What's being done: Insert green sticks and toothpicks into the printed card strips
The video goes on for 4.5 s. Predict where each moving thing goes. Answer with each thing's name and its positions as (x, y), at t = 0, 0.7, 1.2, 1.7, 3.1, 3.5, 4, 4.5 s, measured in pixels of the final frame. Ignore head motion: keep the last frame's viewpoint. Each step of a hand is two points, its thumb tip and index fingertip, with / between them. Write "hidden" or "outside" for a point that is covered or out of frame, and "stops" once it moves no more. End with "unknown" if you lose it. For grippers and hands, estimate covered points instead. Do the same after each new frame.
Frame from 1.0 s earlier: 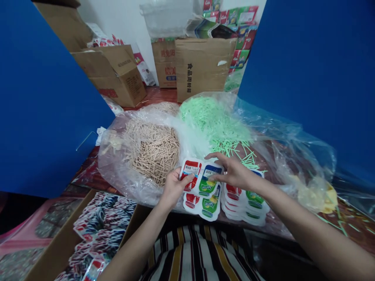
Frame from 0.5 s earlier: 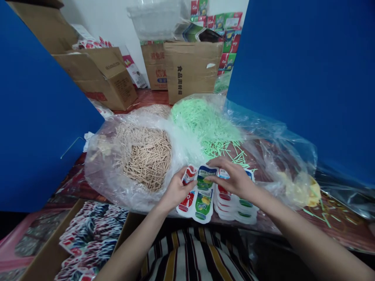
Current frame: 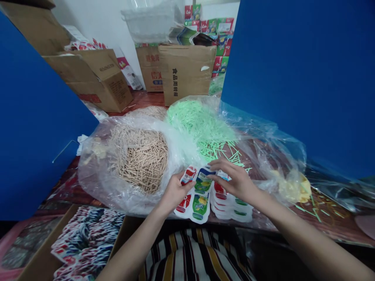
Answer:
red and green printed pouch: (197, 180) (198, 188) (187, 185) (181, 187) (230, 179) (229, 184) stops
left hand: (197, 183)/(197, 180) (185, 192)/(196, 185) (189, 187)/(186, 184) (181, 187)/(180, 184) (229, 177)/(219, 172) (225, 181)/(212, 176) (228, 186)/(216, 178) unknown
right hand: (212, 178)/(210, 173) (217, 185)/(218, 190) (212, 180)/(207, 177) (215, 133)/(217, 136) unknown

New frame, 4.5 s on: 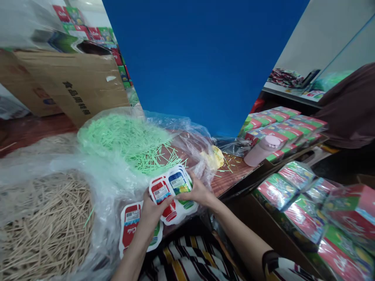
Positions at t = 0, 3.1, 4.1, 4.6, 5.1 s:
red and green printed pouch: (170, 188) outside outside outside outside
stack of printed pouches: (175, 203) outside outside outside outside

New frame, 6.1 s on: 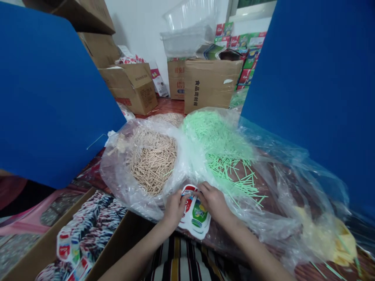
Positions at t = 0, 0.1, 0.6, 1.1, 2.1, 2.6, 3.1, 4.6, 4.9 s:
red and green printed pouch: (195, 208) (195, 207) (192, 208) (191, 207) (168, 201) (171, 207) (173, 204) (169, 201) (170, 204)
left hand: (189, 195)/(189, 197) (187, 196)/(188, 192) (185, 192)/(188, 196) (184, 193)/(184, 188) (158, 185)/(160, 189) (160, 186)/(164, 193) (159, 188)/(161, 193) (154, 187)/(158, 189) (156, 189)/(159, 192)
right hand: (197, 193)/(197, 193) (198, 193)/(195, 192) (190, 192)/(189, 189) unknown

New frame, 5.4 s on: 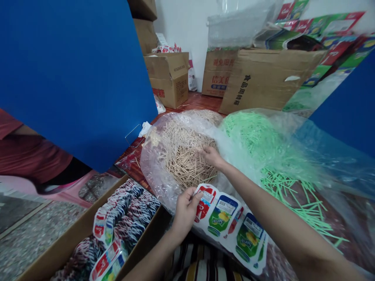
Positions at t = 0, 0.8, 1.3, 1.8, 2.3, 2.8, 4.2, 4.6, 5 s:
red and green printed pouch: (216, 212) (218, 204) (223, 204) (221, 200) (222, 195) (245, 245) (266, 248) (259, 235) (262, 243)
bunch of tan sticks: (203, 151) (214, 152) (224, 160) (219, 171) (216, 182) hidden hidden hidden (253, 226)
left hand: (202, 193)/(203, 197) (205, 186)/(206, 190) (211, 186)/(212, 189) (211, 186)/(212, 188) (213, 182)/(213, 184) (231, 224)/(232, 228) (248, 220)/(245, 223) (251, 217)/(248, 219) (252, 218)/(249, 220)
right hand: (196, 149)/(199, 156) (211, 153)/(211, 151) (223, 162)/(222, 161) (216, 178)/(211, 175) (223, 179)/(213, 165) (217, 172)/(214, 174) (269, 210)/(274, 195) (268, 223)/(254, 206) (270, 233)/(257, 214)

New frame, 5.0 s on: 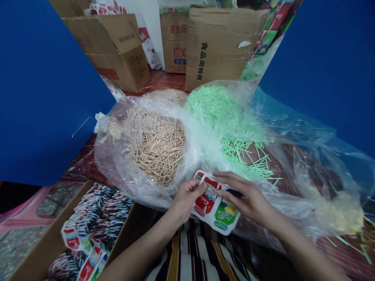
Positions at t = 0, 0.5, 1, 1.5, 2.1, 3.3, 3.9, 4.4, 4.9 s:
red and green printed pouch: (216, 203) (218, 195) (214, 184) (215, 187) (216, 217) (201, 197) (211, 199) (209, 198) (190, 183)
left hand: (209, 185)/(209, 186) (218, 192)/(214, 188) (210, 187)/(211, 186) (208, 191)/(210, 193) (204, 209)/(210, 214) (185, 187)/(182, 190) (197, 185)/(194, 185) (210, 208)/(205, 193) (189, 186)/(188, 181)
right hand: (222, 193)/(211, 181) (220, 186)/(217, 171) (232, 196)/(222, 191) (240, 205)/(227, 201) (213, 168)/(210, 176) (169, 155)/(169, 149) (201, 172)/(196, 172) (207, 181)/(201, 179) (176, 162)/(175, 164)

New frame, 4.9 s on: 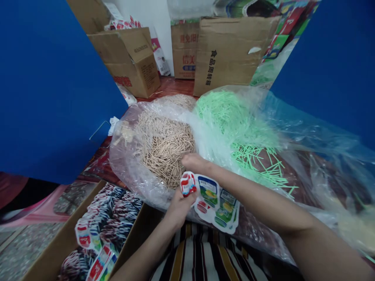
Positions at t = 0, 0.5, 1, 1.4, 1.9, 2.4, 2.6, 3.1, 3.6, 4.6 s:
red and green printed pouch: (200, 188) (211, 185) (235, 200) (233, 203) (230, 202) (230, 202) (232, 201) (239, 197) (240, 197) (243, 192)
bunch of green sticks: hidden hidden hidden hidden hidden (276, 165) (288, 163) (278, 172) (267, 174) (263, 179)
left hand: (200, 191)/(198, 186) (216, 184)/(211, 181) (237, 197)/(232, 195) (239, 197)/(232, 195) (236, 193)/(229, 194) (240, 191)/(230, 190) (242, 190)/(233, 188) (245, 189)/(239, 187) stops
right hand: (185, 166)/(184, 168) (223, 182)/(223, 183) (251, 193)/(247, 195) (285, 184)/(271, 173) (276, 175)/(275, 174) (269, 164)/(274, 173) (282, 158)/(273, 166) (278, 171)/(265, 169) (268, 168)/(259, 177) (263, 185)/(260, 165)

